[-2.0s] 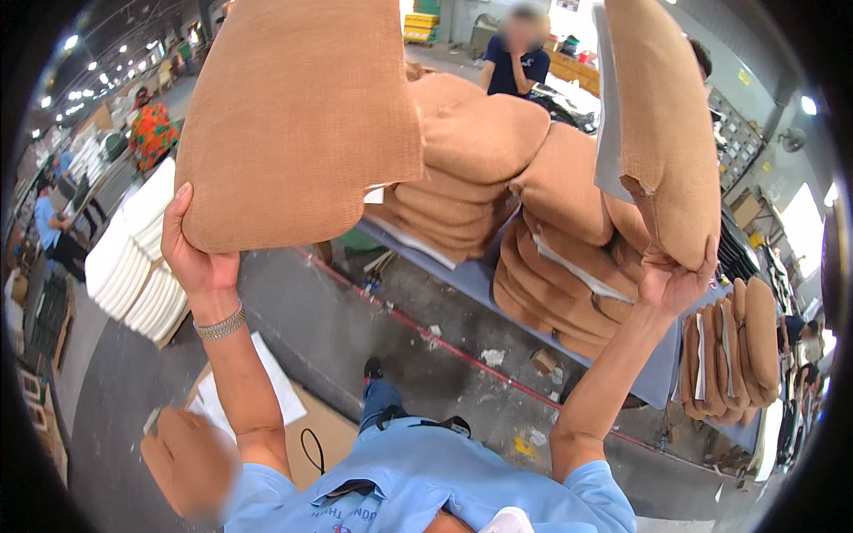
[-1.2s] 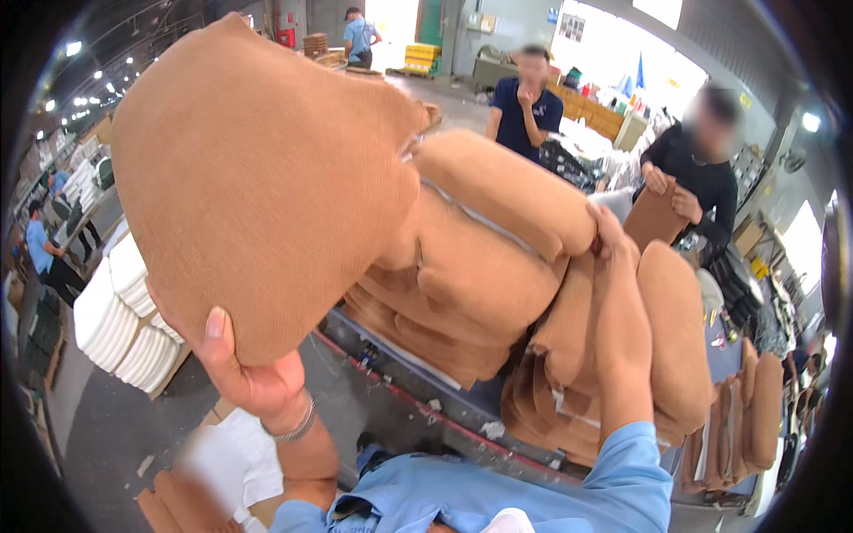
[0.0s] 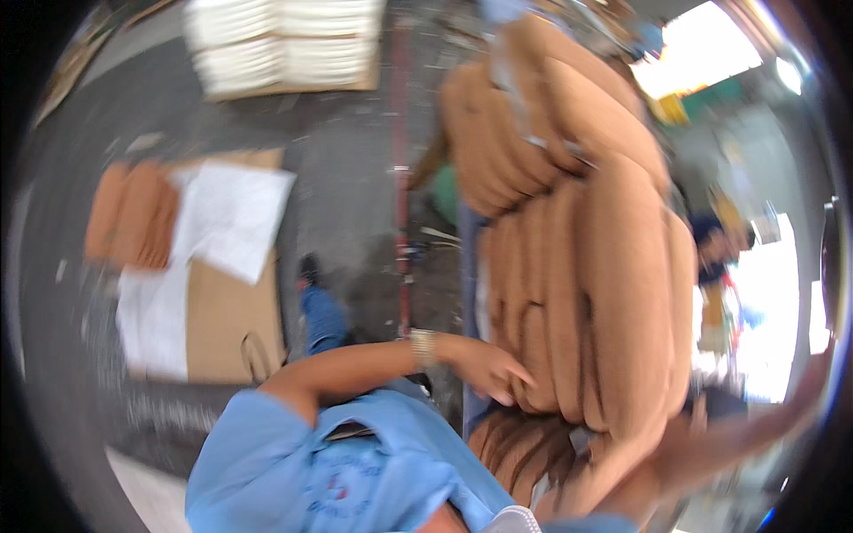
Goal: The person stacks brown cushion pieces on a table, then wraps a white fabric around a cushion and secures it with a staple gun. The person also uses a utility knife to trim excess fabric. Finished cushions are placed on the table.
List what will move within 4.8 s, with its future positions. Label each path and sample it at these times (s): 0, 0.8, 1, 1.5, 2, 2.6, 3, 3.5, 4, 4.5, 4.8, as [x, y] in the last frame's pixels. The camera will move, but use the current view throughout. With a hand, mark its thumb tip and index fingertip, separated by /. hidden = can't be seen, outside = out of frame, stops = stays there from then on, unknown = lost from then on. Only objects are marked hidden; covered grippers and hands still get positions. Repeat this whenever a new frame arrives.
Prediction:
brown cushion piece: [139, 213] [139, 213] [139, 213] [139, 213] [139, 213] [132, 228] [125, 206] [269, 38] outside outside [682, 117]
brown cushion piece: [107, 211] [107, 211] [107, 211] [107, 211] [107, 211] [103, 227] [97, 214] [176, 125] [292, 44] [576, 23] [605, 71]
left hand: [504, 403]/[531, 383] [284, 136]/[283, 142] [276, 118]/[267, 131] [218, 114]/[218, 123] [168, 162]/[177, 172] [144, 196]/[157, 202] [133, 192]/[144, 200] [272, 37]/[290, 37] outside outside [651, 40]/[659, 56]
right hand: [718, 330]/[725, 308] [395, 197]/[393, 202] [387, 170]/[386, 176] [302, 57]/[303, 63] [175, 77]/[176, 81] [106, 202]/[113, 204] [99, 203]/[106, 208] [147, 144]/[154, 152] [168, 70]/[200, 92] outside [562, 29]/[579, 64]

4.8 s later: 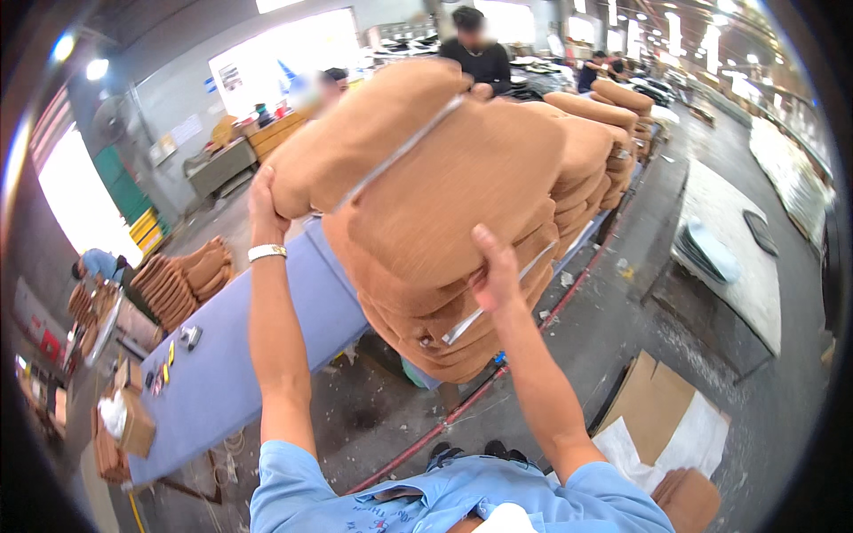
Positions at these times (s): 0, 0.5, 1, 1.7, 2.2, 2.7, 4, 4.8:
brown cushion piece: [367, 133] [390, 181] [422, 145] hidden hidden hidden hidden hidden
brown cushion piece: [453, 193] [453, 217] [486, 230] [486, 230] [486, 230] [486, 230] [486, 230] hidden
pair of brown cushion pieces: [686, 501] [686, 501] [686, 501] [686, 501] [686, 501] [686, 518] outside [583, 335]
left hand: [272, 165]/[281, 159] [320, 207]/[330, 200] [383, 377]/[381, 374] [564, 487]/[559, 482] [637, 499]/[628, 500] [653, 507]/[641, 504] outside unknown
right hand: [477, 229]/[476, 216] [448, 262]/[458, 260] [511, 523]/[510, 524] outside outside outside outside [689, 426]/[672, 384]

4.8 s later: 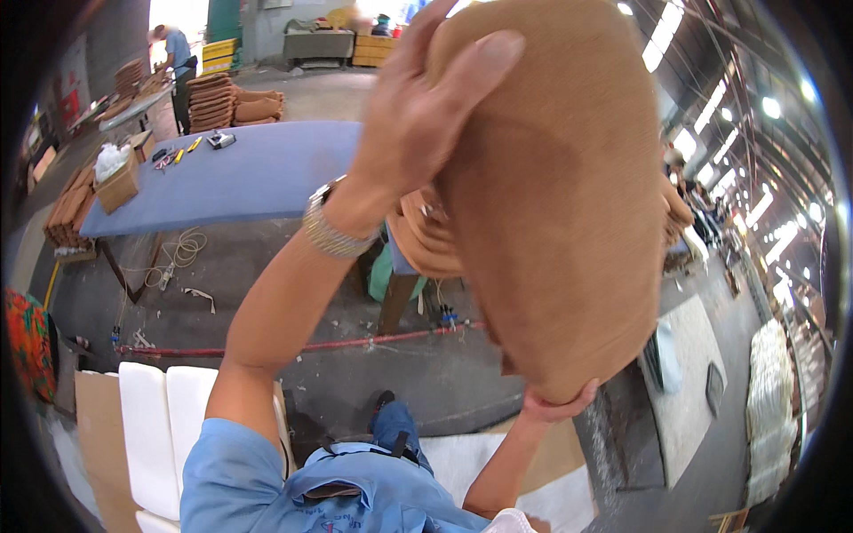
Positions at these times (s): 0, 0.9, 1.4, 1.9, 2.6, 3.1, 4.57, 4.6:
pair of brown cushion pieces: [553, 193] [489, 130] [495, 114] stops
left hand: [526, 57]/outside [458, 102]/[458, 111] [466, 123]/[459, 107] [392, 452]/[394, 447] [419, 503]/[421, 493] outside/[451, 529] outside outside
right hand: [595, 380]/[592, 346] [479, 314]/[474, 312] [332, 461]/[328, 462] [367, 528]/[364, 526] outside outside outside outside

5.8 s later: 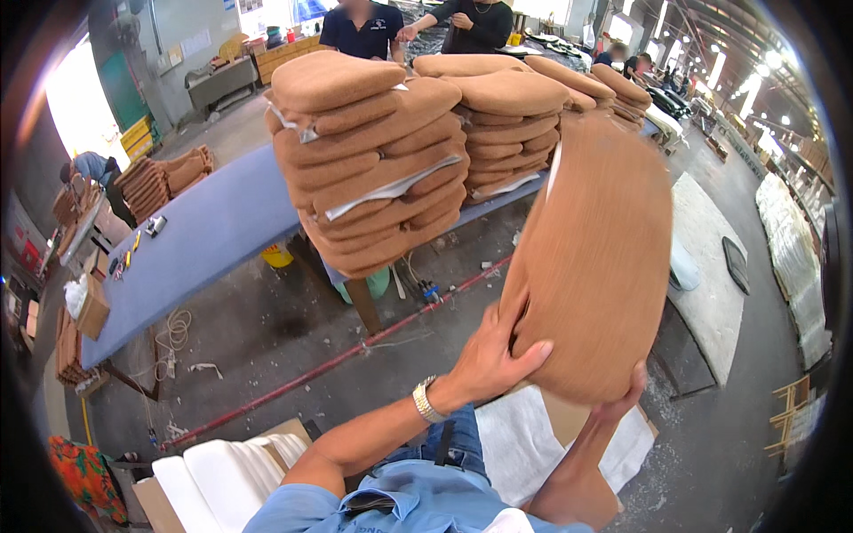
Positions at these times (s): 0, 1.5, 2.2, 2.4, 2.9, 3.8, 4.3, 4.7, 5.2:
pair of brown cushion pieces: [593, 260] hidden hidden hidden hidden hidden [455, 65] stops
pair of brown cushion pieces: [569, 523] [569, 523] [569, 523] [569, 523] [569, 523] [558, 491] [517, 518] [491, 509] [589, 320]
left hand: [549, 348]/[525, 284] [409, 347]/[415, 334] [465, 422]/[469, 414] [485, 465]/[483, 457] [515, 497]/[508, 486] [578, 477]/[574, 468] [556, 492]/[553, 481] [516, 489]/[509, 470] [580, 239]/[587, 181]
right hand: [641, 367]/[633, 335] [500, 414]/[498, 419] outside outside outside [604, 524]/[599, 522] outside outside [599, 471]/[601, 437]

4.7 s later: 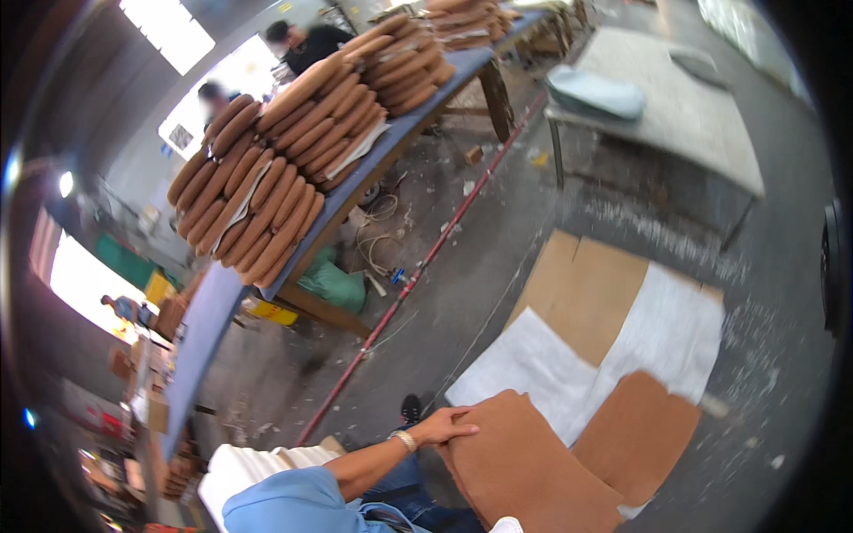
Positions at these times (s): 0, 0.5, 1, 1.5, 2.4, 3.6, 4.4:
pair of brown cushion pieces: [530, 469] [311, 195] [227, 76] [281, 56] hidden hidden hidden
left hand: [477, 432]/[477, 412] [215, 166]/[228, 130] [145, 72]/[154, 60] [249, 67]/[237, 76] [291, 170]/[299, 149] [477, 484]/[487, 474] [622, 497]/[618, 491]
right hand: [555, 532]/[546, 526] [444, 364]/[453, 315] [350, 97]/[371, 77] [306, 57]/[314, 58] [412, 325]/[416, 329] outside outside

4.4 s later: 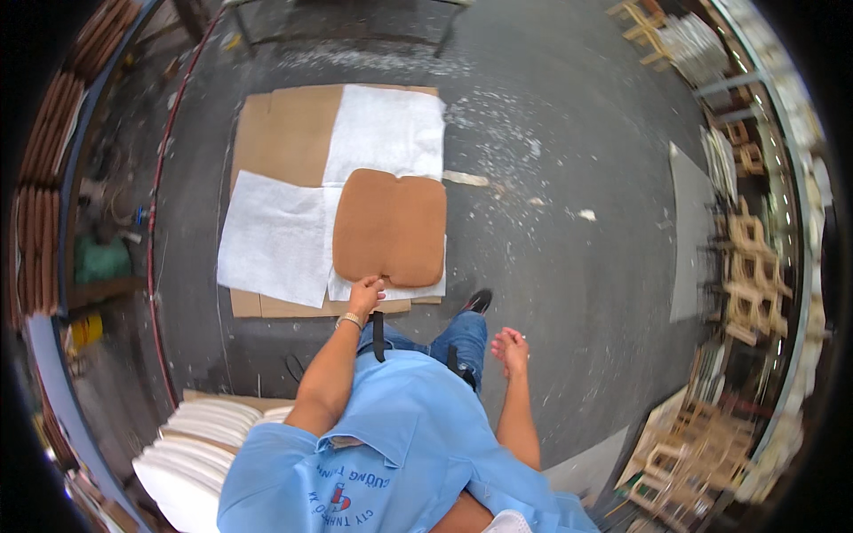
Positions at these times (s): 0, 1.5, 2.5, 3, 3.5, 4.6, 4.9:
small stack of brown cushion pieces: [389, 228] [363, 229] [391, 275] [389, 216] [390, 212] [360, 335] [321, 402]
left hand: [382, 281]/[379, 278] [328, 280]/[333, 286] [325, 253]/[330, 269] [323, 195]/[330, 206] [331, 193]/[334, 196] [347, 448]/[349, 424] [342, 515]/[335, 493]
right hand: [501, 332]/[502, 328] [349, 177]/[356, 169] [456, 265]/[447, 273] unknown

